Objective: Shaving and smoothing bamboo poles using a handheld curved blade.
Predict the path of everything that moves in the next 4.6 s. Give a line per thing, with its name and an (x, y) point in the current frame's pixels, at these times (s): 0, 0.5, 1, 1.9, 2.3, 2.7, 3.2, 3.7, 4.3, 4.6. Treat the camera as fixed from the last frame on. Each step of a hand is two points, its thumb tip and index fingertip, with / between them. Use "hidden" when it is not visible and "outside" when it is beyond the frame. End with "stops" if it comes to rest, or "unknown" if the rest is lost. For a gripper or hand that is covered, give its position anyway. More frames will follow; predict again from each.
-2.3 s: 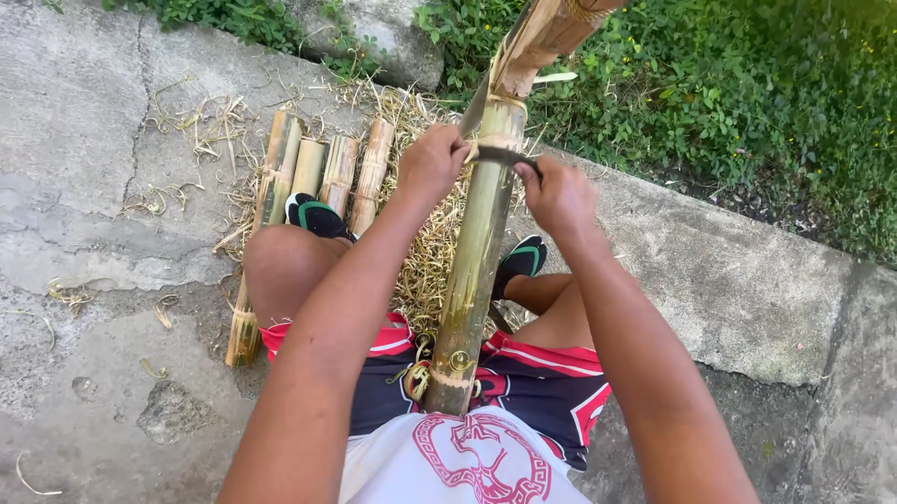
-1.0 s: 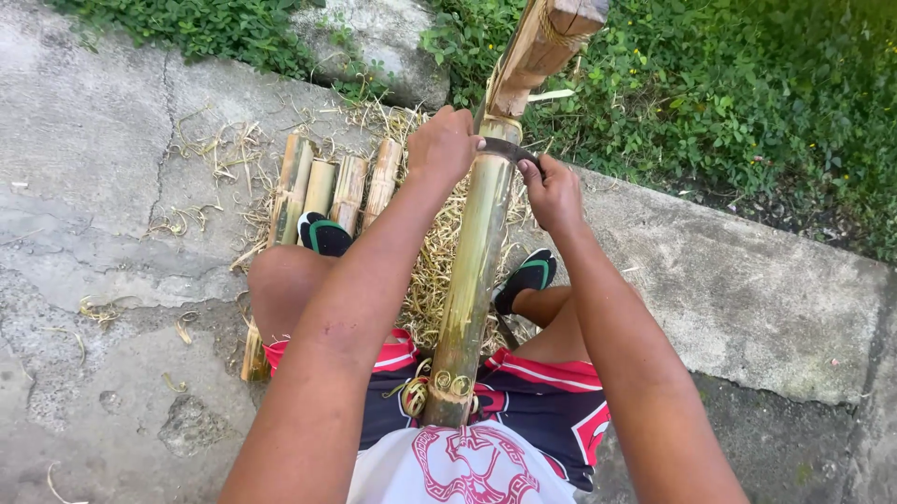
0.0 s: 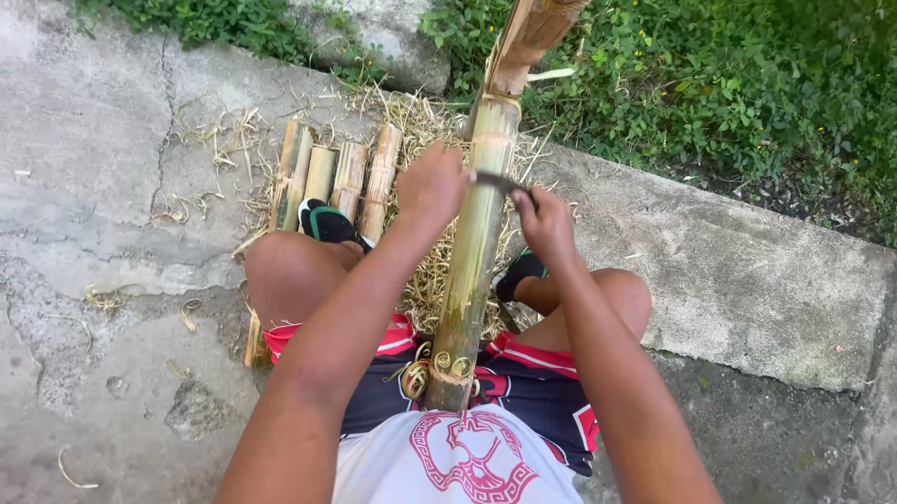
curved metal blade: (505, 185) (504, 188) (484, 284) (512, 126) (516, 124) (518, 122) (506, 171) (514, 131) (485, 279) (491, 256)
left hand: (476, 177)/(453, 177) (471, 180)/(451, 182) (450, 289)/(435, 292) (482, 116)/(462, 116) (481, 124)/(463, 122) (490, 107)/(475, 100) (471, 166)/(454, 164) (486, 118)/(466, 115) (454, 274)/(434, 276) (455, 254)/(439, 256)
right hand: (517, 193)/(523, 212) (512, 200)/(526, 212) (495, 297)/(503, 312) (521, 136)/(537, 155) (525, 133)/(538, 151) (527, 133)/(530, 149) (517, 179)/(524, 198) (525, 141)/(532, 161) (497, 287)/(509, 295) (501, 261)/(507, 270)

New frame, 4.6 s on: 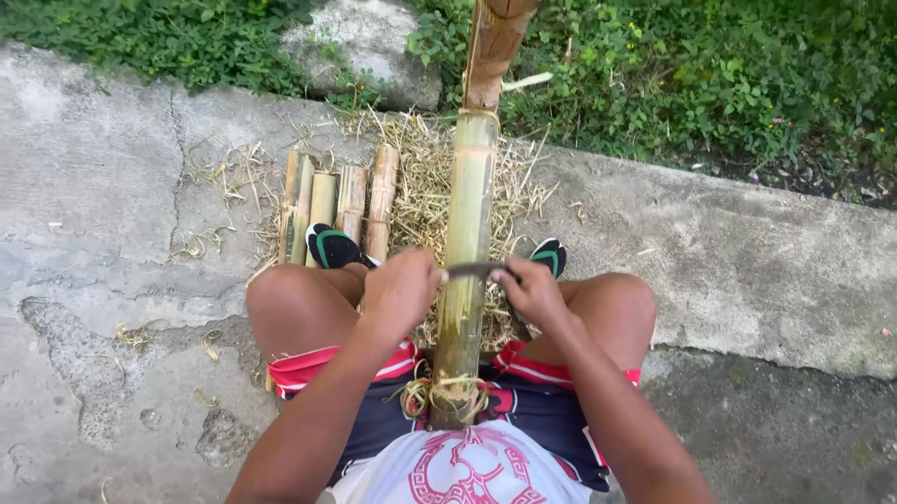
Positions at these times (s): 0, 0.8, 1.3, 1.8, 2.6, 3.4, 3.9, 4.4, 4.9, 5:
curved metal blade: (482, 269) (500, 123) (489, 199) (495, 112) (494, 216) (541, 217) (515, 210) (491, 115) (498, 134) (497, 140)
left hand: (442, 272)/(428, 276) (465, 106)/(461, 100) (457, 190)/(441, 187) (461, 101)/(447, 97) (460, 210)/(441, 210) (496, 258)/(462, 233) (484, 255)/(445, 215) (460, 107)/(452, 114) (466, 124)/(455, 135) (466, 130)/(455, 138)
right hand: (494, 273)/(503, 280) (509, 135)/(516, 154) (499, 206)/(508, 222) (504, 118)/(519, 132) (506, 224)/(517, 242) (569, 259)/(550, 266) (543, 231)/(537, 251) (508, 118)/(526, 135) (513, 140)/(525, 155) (511, 145)/(526, 164)

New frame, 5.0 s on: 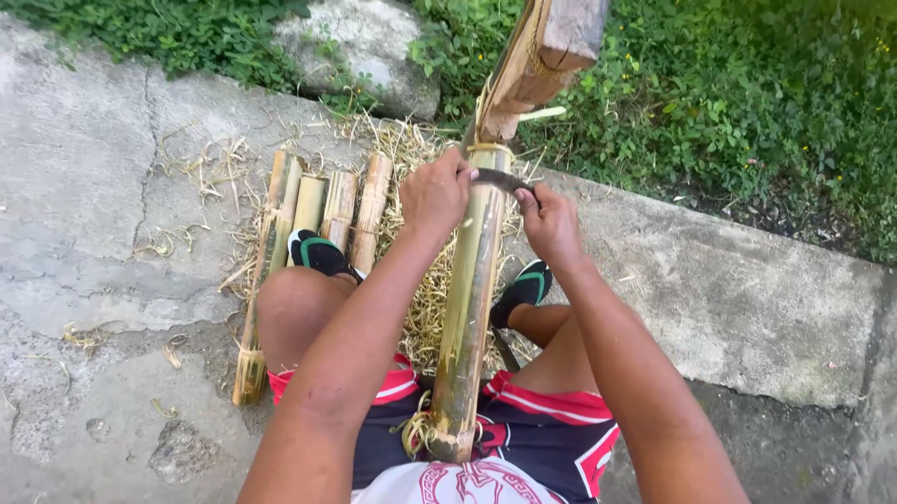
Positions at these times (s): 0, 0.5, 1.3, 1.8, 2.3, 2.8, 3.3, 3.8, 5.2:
curved metal blade: (506, 182) (505, 203) (502, 222) (500, 239) (501, 186) (486, 325) (499, 213) (494, 283) (496, 297)
left hand: (476, 169)/(462, 175) (469, 200)/(457, 206) (469, 208)/(452, 218) (467, 234)/(450, 241) (470, 178)/(454, 181) (449, 318)/(438, 324) (462, 201)/(452, 206) (456, 274)/(442, 279) (460, 294)/(445, 299)
right hand: (519, 189)/(531, 208) (521, 212)/(523, 234) (514, 230)/(530, 246) (516, 243)/(524, 256) (516, 191)/(531, 208) (502, 332)/(520, 343) (514, 228)/(527, 246) (508, 295)/(525, 306) (509, 306)/(521, 315)

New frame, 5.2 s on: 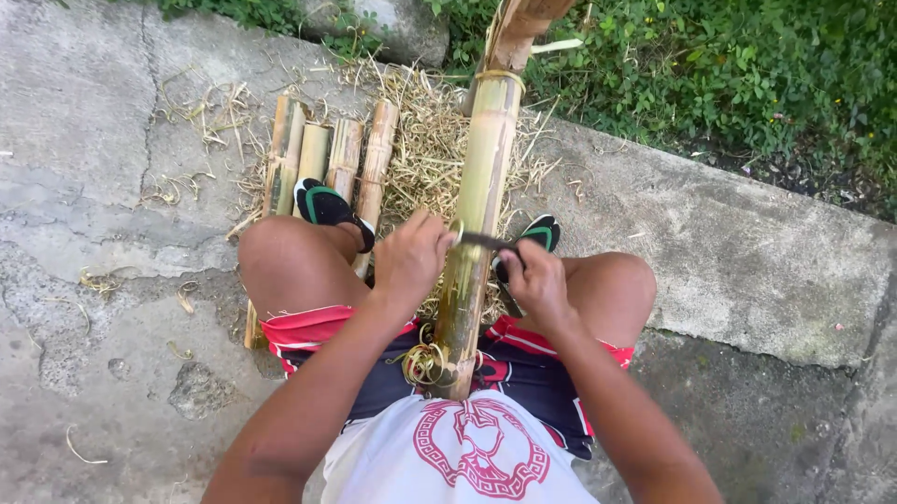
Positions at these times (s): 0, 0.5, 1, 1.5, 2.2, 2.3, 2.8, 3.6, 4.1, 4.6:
curved metal blade: (491, 242) (492, 187) (483, 258) (491, 224) (506, 169) (500, 192) (476, 293) (505, 158) (483, 307) (503, 176)
left hand: (454, 237)/(439, 242) (450, 179)/(437, 184) (447, 249)/(428, 256) (455, 216)/(439, 209) (476, 156)/(461, 153) (470, 181)/(452, 183) (436, 295)/(424, 298) (474, 145)/(460, 142) (444, 307)/(431, 313) (470, 152)/(457, 159)
right hand: (504, 253)/(517, 264) (506, 201)/(518, 215) (500, 266)/(518, 277) (501, 235)/(509, 251) (515, 178)/(519, 195) (512, 201)/(517, 215) (491, 297)/(503, 310) (515, 171)/(527, 190) (497, 316)/(512, 324) (514, 187)/(512, 204)

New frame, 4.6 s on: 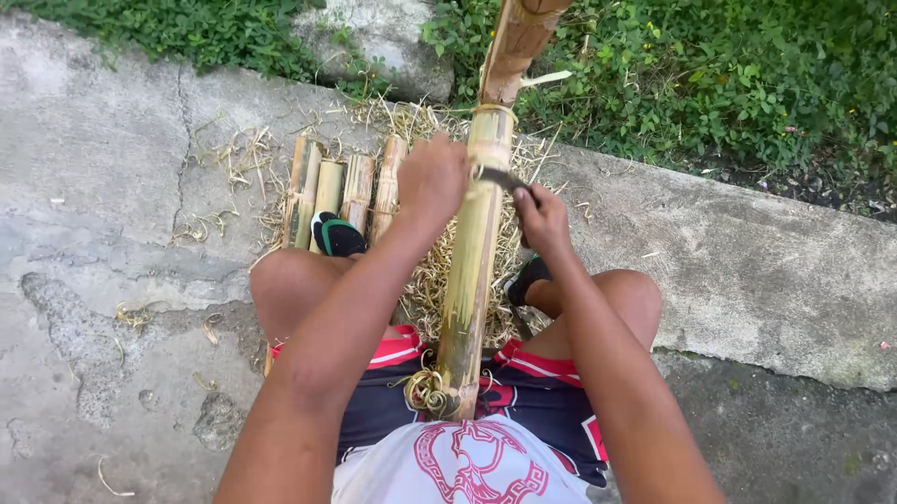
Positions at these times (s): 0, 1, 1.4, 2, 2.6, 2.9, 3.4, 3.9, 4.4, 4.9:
curved metal blade: (505, 181) (499, 207) (500, 208) (485, 256) (498, 186) (494, 241) (493, 288) (557, 197) (505, 139) (504, 104)
left hand: (470, 159)/(458, 167) (463, 195)/(454, 194) (465, 188)/(455, 197) (444, 254)/(432, 261) (460, 178)/(441, 184) (456, 236)/(437, 240) (433, 288)/(420, 274) (495, 271)/(453, 224) (462, 155)/(452, 126) (474, 99)/(463, 100)
right hand: (517, 192)/(517, 208) (509, 219)/(513, 233) (513, 220)/(514, 236) (508, 260)/(506, 269) (515, 193)/(511, 199) (508, 245)/(511, 255) (512, 303)/(510, 316) (577, 238)/(554, 253) (534, 157)/(537, 168) (527, 118)/(542, 132)

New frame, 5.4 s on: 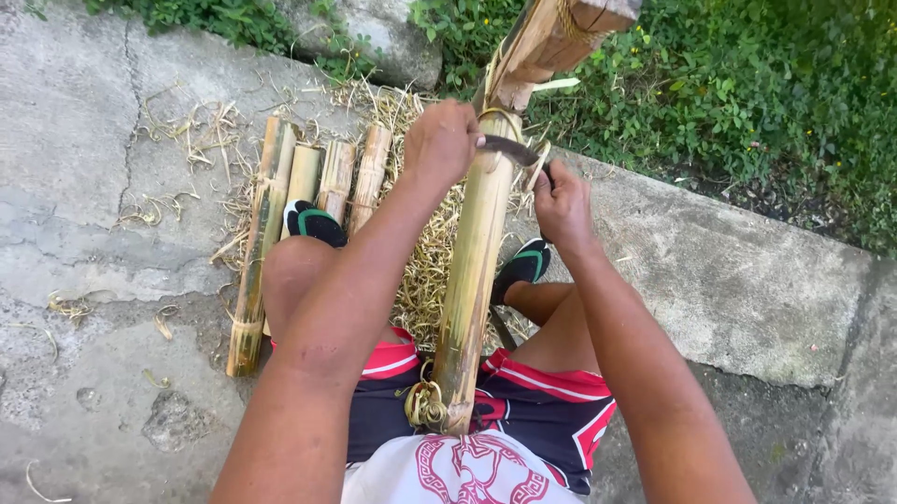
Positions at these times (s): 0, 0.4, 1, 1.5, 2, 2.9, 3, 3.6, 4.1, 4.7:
curved metal blade: (514, 150) (514, 173) (519, 137) (508, 199) (510, 144) (518, 130) (517, 138) (517, 130) (512, 127) (500, 197)
left hand: (485, 134)/(469, 135) (467, 162)/(459, 173) (486, 125)/(471, 128) (466, 190)/(459, 196) (471, 135)/(459, 140) (483, 116)/(473, 106) (472, 99)/(474, 107) (478, 117)/(468, 120) (474, 110)/(462, 109) (451, 185)/(447, 196)
right hand: (540, 168)/(539, 172) (538, 192)/(539, 206) (546, 152)/(545, 159) (539, 220)/(540, 232) (533, 156)/(537, 161) (532, 145)/(528, 152) (532, 154)/(529, 160) (536, 147)/(536, 160) (533, 145)/(530, 151) (531, 213)/(529, 222)

